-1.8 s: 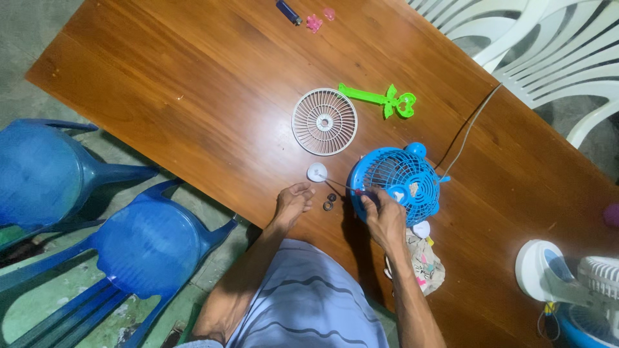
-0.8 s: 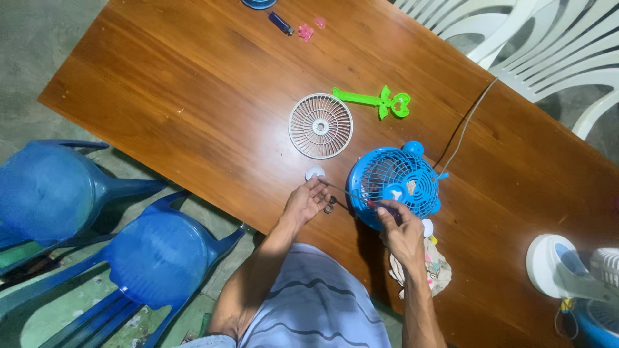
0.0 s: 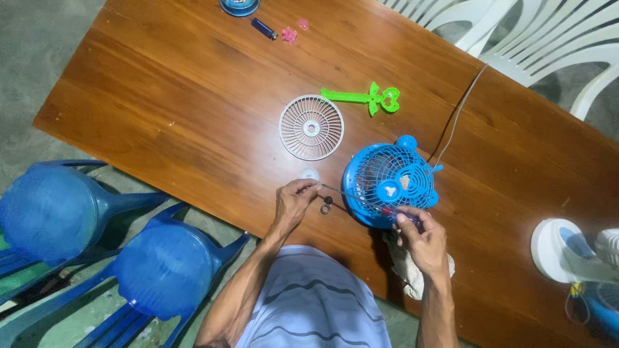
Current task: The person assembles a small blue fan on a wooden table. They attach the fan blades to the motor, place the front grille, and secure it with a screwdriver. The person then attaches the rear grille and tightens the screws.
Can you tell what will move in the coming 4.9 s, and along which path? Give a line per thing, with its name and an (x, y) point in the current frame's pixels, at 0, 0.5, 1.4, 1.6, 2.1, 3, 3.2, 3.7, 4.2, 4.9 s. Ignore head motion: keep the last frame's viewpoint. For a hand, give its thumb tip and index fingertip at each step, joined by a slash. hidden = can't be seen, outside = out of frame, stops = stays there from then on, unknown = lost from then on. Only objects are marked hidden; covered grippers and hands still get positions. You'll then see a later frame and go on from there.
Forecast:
screwdriver with dark blue and red handle: (381, 209) (392, 213) (419, 220) (425, 224) (428, 227) (415, 222) (409, 221) (395, 217) (401, 216) (404, 216)
left hand: (318, 187)/(316, 183) (325, 191)/(326, 188) (350, 208)/(352, 196) (351, 205)/(347, 191) (356, 201)/(354, 206) (351, 194)/(352, 203) (349, 192)/(350, 201) (349, 191)/(350, 201) (349, 188)/(348, 199) (351, 188)/(351, 195)
right hand: (399, 217)/(397, 210) (409, 222)/(407, 214) (436, 230)/(436, 217) (444, 235)/(442, 221) (441, 236)/(441, 225) (426, 232)/(426, 219) (417, 231)/(415, 216) (398, 217)/(419, 221) (405, 218)/(424, 213) (411, 216)/(428, 220)

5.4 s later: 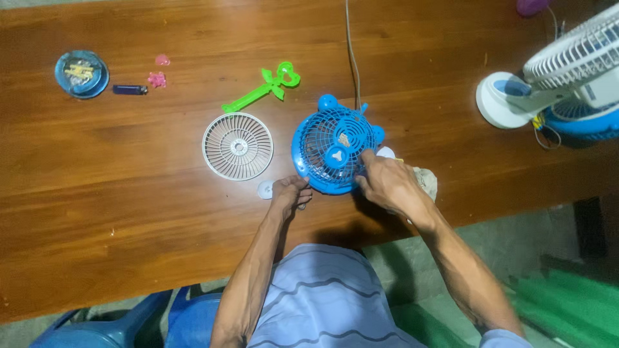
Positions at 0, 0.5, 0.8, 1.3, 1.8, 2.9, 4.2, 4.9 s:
right hand: (357, 175)/(371, 165) (354, 177)/(372, 171) (352, 175)/(371, 173) (358, 180)/(363, 171) (350, 180)/(368, 180) (355, 181)/(371, 176) (357, 183)/(368, 171) (356, 178)/(368, 172)

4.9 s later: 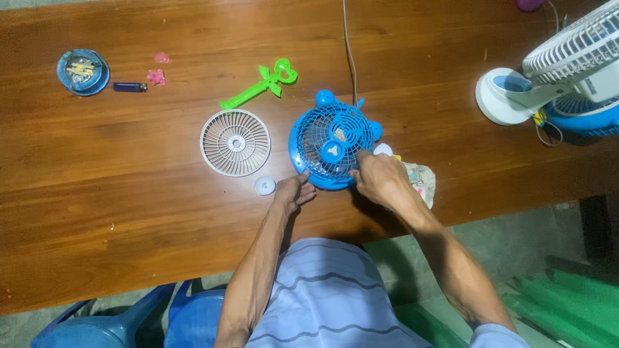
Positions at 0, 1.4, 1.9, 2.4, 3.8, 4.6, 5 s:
screwdriver with dark blue and red handle: (351, 169) (353, 167) (342, 149) (318, 144) (309, 142) (304, 146) (304, 145)
left hand: (308, 171)/(309, 179) (308, 171)/(310, 178) (303, 167)/(303, 166) stops
right hand: (353, 173)/(364, 167) (356, 171)/(366, 165) (348, 150)/(351, 141) (323, 144)/(326, 135) (329, 142)/(311, 138) (308, 148)/(311, 142) (305, 145)/(314, 138)

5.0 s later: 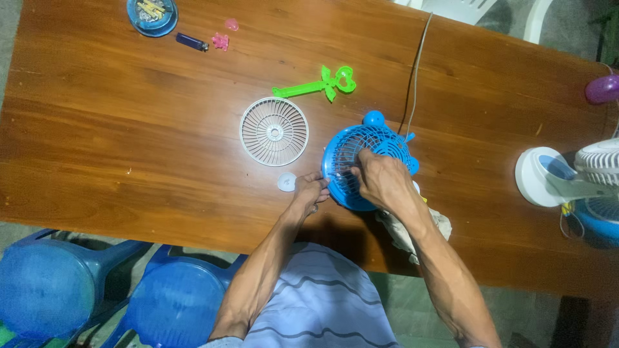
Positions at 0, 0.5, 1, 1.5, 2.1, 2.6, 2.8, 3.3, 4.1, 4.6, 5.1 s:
screwdriver with dark blue and red handle: (352, 169) (359, 170) (341, 185) (328, 191) (340, 191) (366, 189) (386, 173) (386, 142) (373, 135) stops
left hand: (327, 179)/(330, 176) (326, 180)/(328, 179) (280, 201)/(281, 195) (282, 201)/(280, 193) (286, 200)/(286, 193) (308, 188)/(310, 189) (319, 178)/(320, 183) (330, 154)/(324, 149) (333, 149)/(336, 138) stops
right hand: (353, 169)/(364, 165) (362, 170)/(374, 165) (348, 188)/(352, 180) (335, 192)/(340, 185) (348, 193)/(351, 186) (376, 191)/(379, 184) (397, 177)/(401, 169) (395, 141)/(401, 134) (379, 135)/(388, 129) stops

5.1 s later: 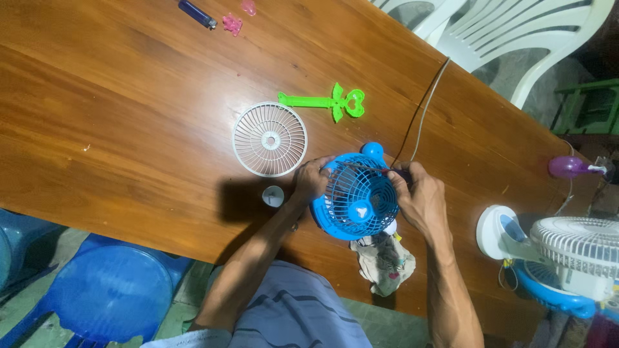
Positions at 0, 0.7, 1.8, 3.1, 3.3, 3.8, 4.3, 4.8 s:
right hand: (391, 173)/(398, 169) (391, 175)/(397, 171) (397, 173)/(405, 169) (388, 172)/(393, 166) (388, 171)/(394, 165) (388, 176)/(385, 167) stops

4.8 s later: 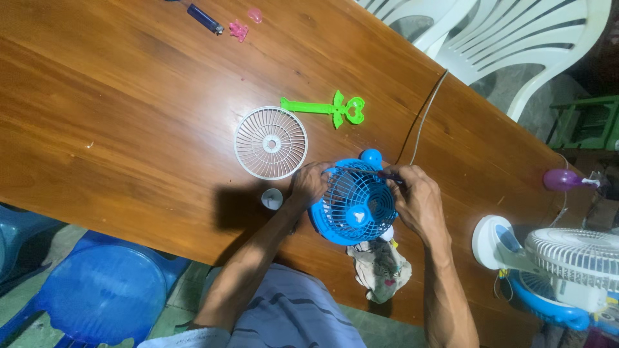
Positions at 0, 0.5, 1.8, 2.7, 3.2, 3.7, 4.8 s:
screwdriver with dark blue and red handle: (378, 173) (378, 173) (364, 168) stops
left hand: (326, 174)/(331, 163) (327, 174)/(332, 163) (321, 183)/(315, 172) stops
right hand: (387, 181)/(384, 172) (385, 180)/(385, 173) (366, 167)/(383, 160) (367, 168)/(385, 167) (368, 168)/(385, 165) (365, 170)/(381, 161) (369, 166)/(384, 162)

